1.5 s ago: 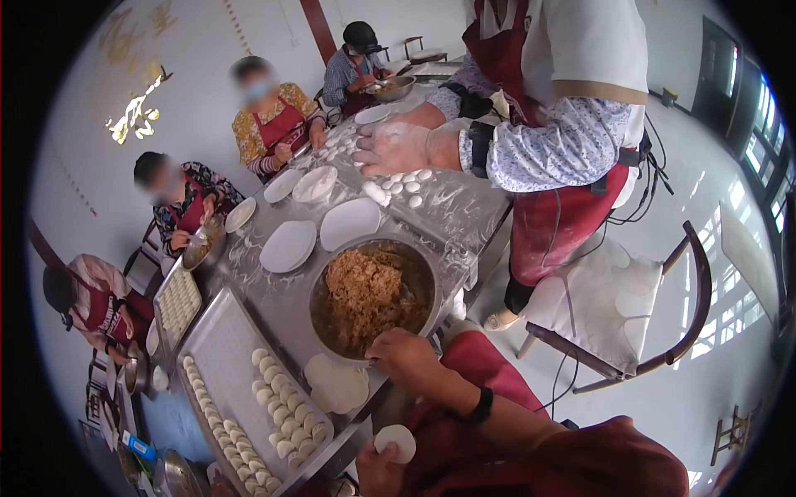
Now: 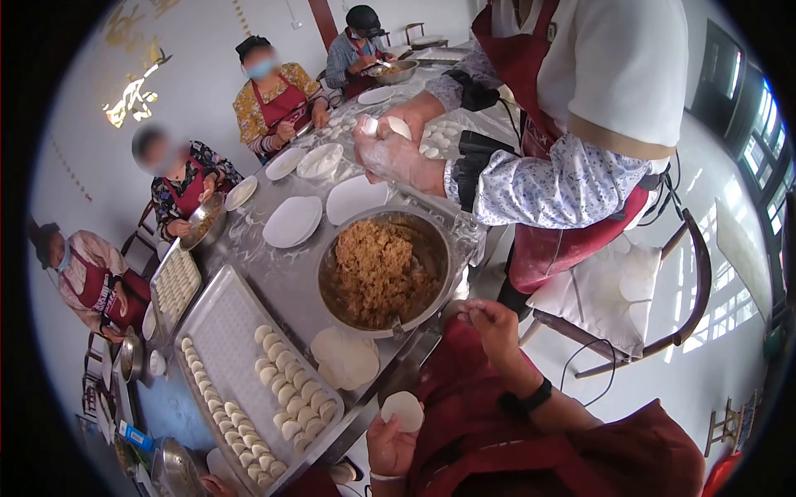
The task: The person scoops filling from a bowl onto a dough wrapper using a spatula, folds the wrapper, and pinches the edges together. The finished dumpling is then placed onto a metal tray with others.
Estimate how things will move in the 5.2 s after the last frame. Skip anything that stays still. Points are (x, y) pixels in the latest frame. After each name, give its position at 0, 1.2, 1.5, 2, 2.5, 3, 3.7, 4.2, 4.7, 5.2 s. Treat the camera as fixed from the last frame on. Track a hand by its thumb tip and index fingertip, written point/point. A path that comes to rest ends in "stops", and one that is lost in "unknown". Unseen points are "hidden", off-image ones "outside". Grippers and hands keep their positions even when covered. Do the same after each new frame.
round dough wrapper: (402, 413) (400, 412) (401, 409) (404, 405) (409, 406) (414, 403) (411, 393) (408, 390) (403, 399) (404, 397)
left hand: (395, 416)/(399, 401) (393, 417)/(395, 401) (395, 415)/(400, 397) (399, 409)/(402, 392) (403, 411)/(405, 394) (408, 407)/(412, 391) (399, 404)/(405, 390) (399, 404)/(404, 388) (396, 409)/(401, 395) (392, 409)/(399, 396)
right hand: (474, 309)/(465, 304) (465, 315)/(458, 312) (464, 314)/(458, 311) (471, 311)/(463, 309) (472, 314)/(463, 311) (484, 309)/(474, 307) (480, 245)/(468, 244) (479, 282)/(469, 281) (493, 295)/(483, 293) (503, 294)/(493, 293)

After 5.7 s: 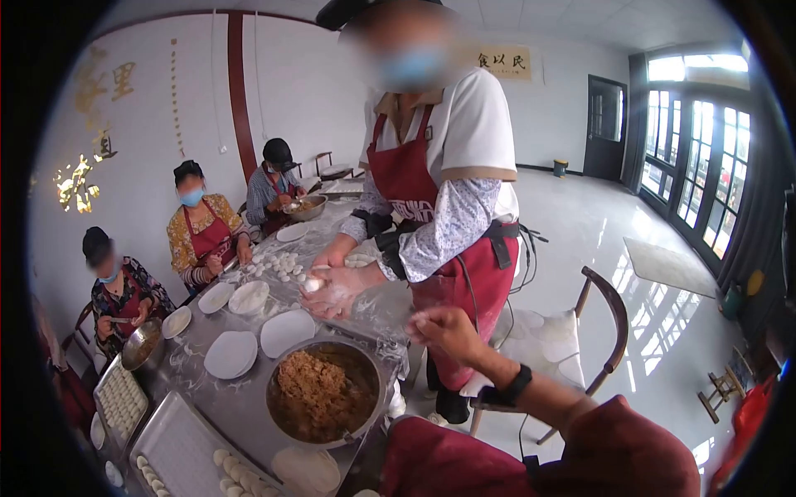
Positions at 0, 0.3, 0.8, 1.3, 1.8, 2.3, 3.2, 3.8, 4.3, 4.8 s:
round dough wrapper: (367, 493) outside outside outside (380, 493) (391, 486) (384, 493) (388, 494) (390, 495) outside
left hand: outside/(364, 494) outside/(359, 492) outside/(360, 494) outside/(360, 491) (376, 496)/(373, 484) (385, 489)/(385, 476) (379, 495)/(379, 482) (381, 493)/(383, 482) (384, 494)/(388, 483) outside
right hand: (414, 318)/(406, 319) (367, 326)/(362, 323) (281, 396)/(270, 381) (351, 391)/(341, 380) (409, 398)/(400, 397) (420, 399)/(412, 398) (404, 419)/(397, 419) (408, 420)/(400, 420) (404, 422)/(396, 423) (402, 425)/(396, 420)

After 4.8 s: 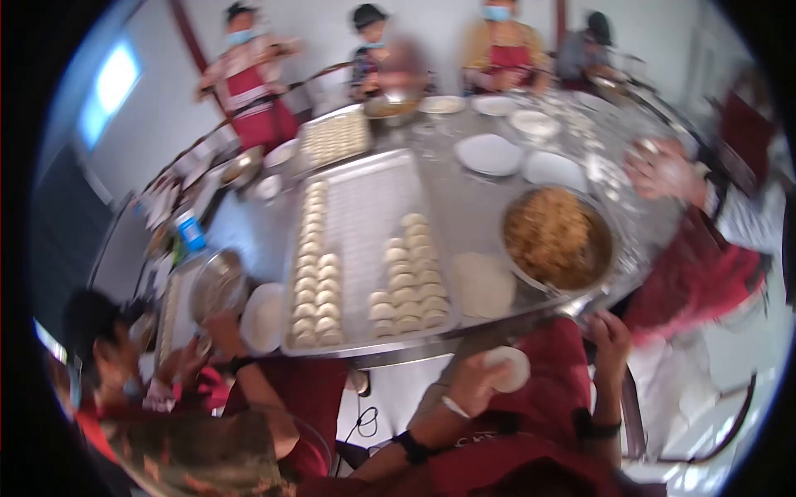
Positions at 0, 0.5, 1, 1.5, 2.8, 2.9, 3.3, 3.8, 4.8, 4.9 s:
round dough wrapper: (506, 369) (513, 370) (521, 367) (531, 338) (514, 322) (510, 320) (500, 318) (451, 319) (491, 326) (489, 321)
flat metal spatula: (549, 287) (549, 287) (549, 287) (549, 287) hidden hidden hidden hidden (586, 264) (579, 264)
left hand: (505, 367)/(514, 360) (509, 364)/(518, 358) (520, 360)/(521, 358) (527, 329)/(532, 325) (505, 314)/(514, 306) (502, 313)/(510, 306) (491, 313)/(501, 306) (446, 312)/(457, 305) (477, 318)/(489, 313) (479, 314)/(490, 310)
right hand: (599, 319)/(596, 312) (628, 307)/(632, 292) (643, 280)/(645, 267) (579, 321)/(594, 280) (542, 299)/(544, 281) (542, 296)/(544, 281) (555, 282)/(554, 273) (557, 266)/(556, 261) (589, 273)/(588, 261) (587, 260)/(587, 255)

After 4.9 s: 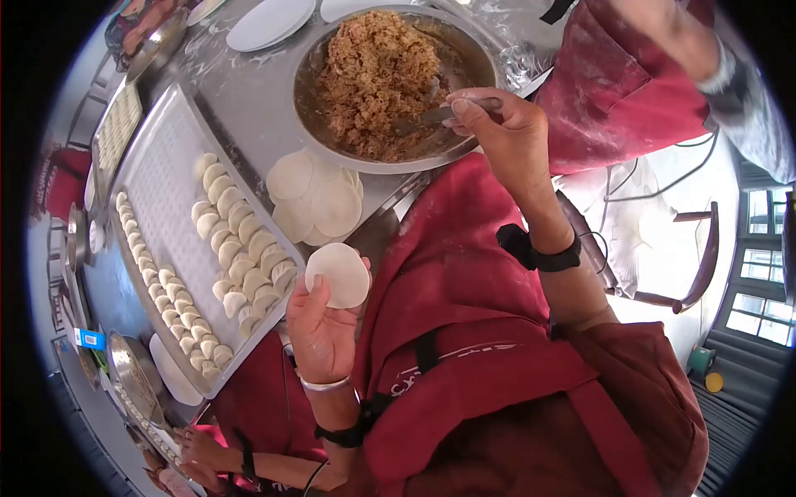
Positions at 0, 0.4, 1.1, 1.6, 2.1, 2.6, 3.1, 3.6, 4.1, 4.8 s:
round dough wrapper: (337, 276) (347, 237) (335, 216) (337, 212) (350, 200) (346, 190) (346, 189) (344, 190) (332, 197) (314, 206)
flat metal spatula: (442, 114) (403, 104) (398, 113) (434, 98) (433, 125) (437, 120) (421, 115) (441, 138) (432, 151) (361, 213)
left hand: (315, 278)/(332, 253) (323, 239)/(342, 216) (314, 215)/(330, 192) (317, 213)/(329, 191) (324, 201)/(341, 179) (321, 191)/(336, 169) (323, 186)/(333, 166) (319, 191)/(330, 166) (304, 199)/(315, 176) (267, 211)/(294, 181)
right hand: (454, 107)/(451, 98) (411, 102)/(409, 92) (398, 106)/(399, 102) (446, 88)/(442, 84) (441, 117)/(439, 112) (443, 112)/(445, 109) (426, 101)/(423, 101) (460, 129)/(456, 129) (462, 140)/(450, 140) (404, 230)/(396, 212)

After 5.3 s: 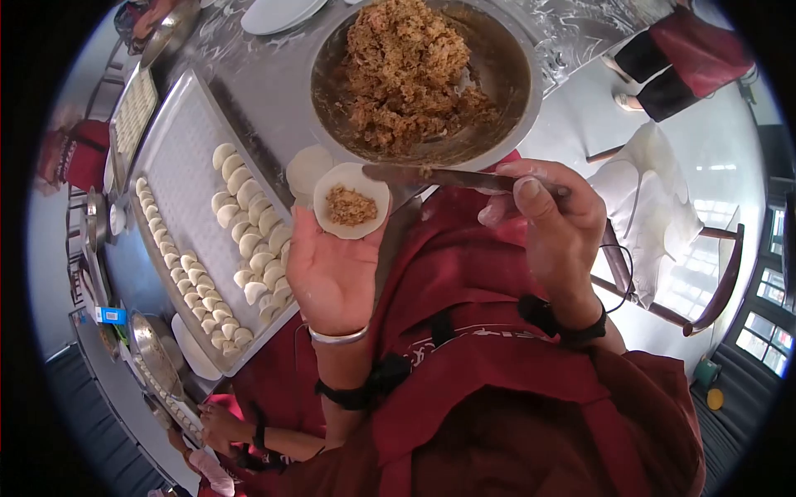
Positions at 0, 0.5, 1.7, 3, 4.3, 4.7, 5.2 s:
round dough wrapper: (351, 201) (389, 207) (415, 200) (387, 265) (418, 280) (441, 298) (454, 271)
flat metal spatula: (460, 180) (451, 208) (486, 191) (462, 258) hidden hidden (452, 179)
left hand: (293, 210)/(323, 170) (316, 209)/(367, 174) (348, 190)/(402, 168) (321, 265)/(365, 230) (346, 276)/(397, 242) (456, 316)/(461, 262) (461, 291)/(439, 228)
right hand: (524, 182)/(503, 169) (517, 199)/(497, 192) (538, 162)/(521, 156) (545, 259)/(529, 240) (461, 296)/(454, 293) (458, 294)/(455, 290) (505, 268)/(506, 227)

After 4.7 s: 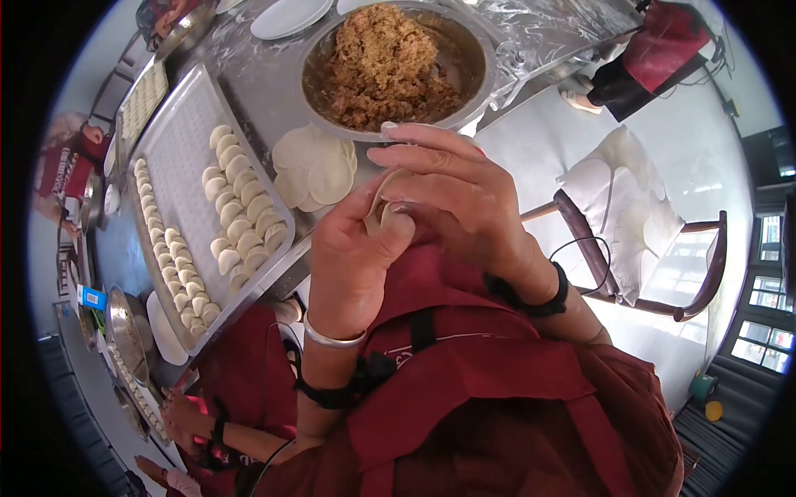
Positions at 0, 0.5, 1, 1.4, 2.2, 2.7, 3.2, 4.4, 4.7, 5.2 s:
round dough wrapper: (386, 201) (395, 167) (414, 174) (421, 184) (419, 201) (413, 202) (402, 213) (413, 213) (407, 225) (431, 240)
left hand: (397, 212)/(407, 174) (398, 174)/(385, 136) (406, 185)/(389, 146) (417, 195)/(401, 154) (414, 206)/(408, 170) (413, 206)/(410, 167) (408, 217)/(404, 161) (415, 227)/(406, 172) (425, 232)/(415, 175) (429, 245)/(422, 183)
right hand: (404, 204)/(399, 191) (443, 166)/(441, 130) (437, 184)/(439, 159) (450, 189)/(448, 166) (438, 201)/(445, 184) (431, 205)/(430, 185) (425, 211)/(416, 188) (422, 226)/(419, 196) (419, 231)/(420, 220) (420, 250)/(412, 225)

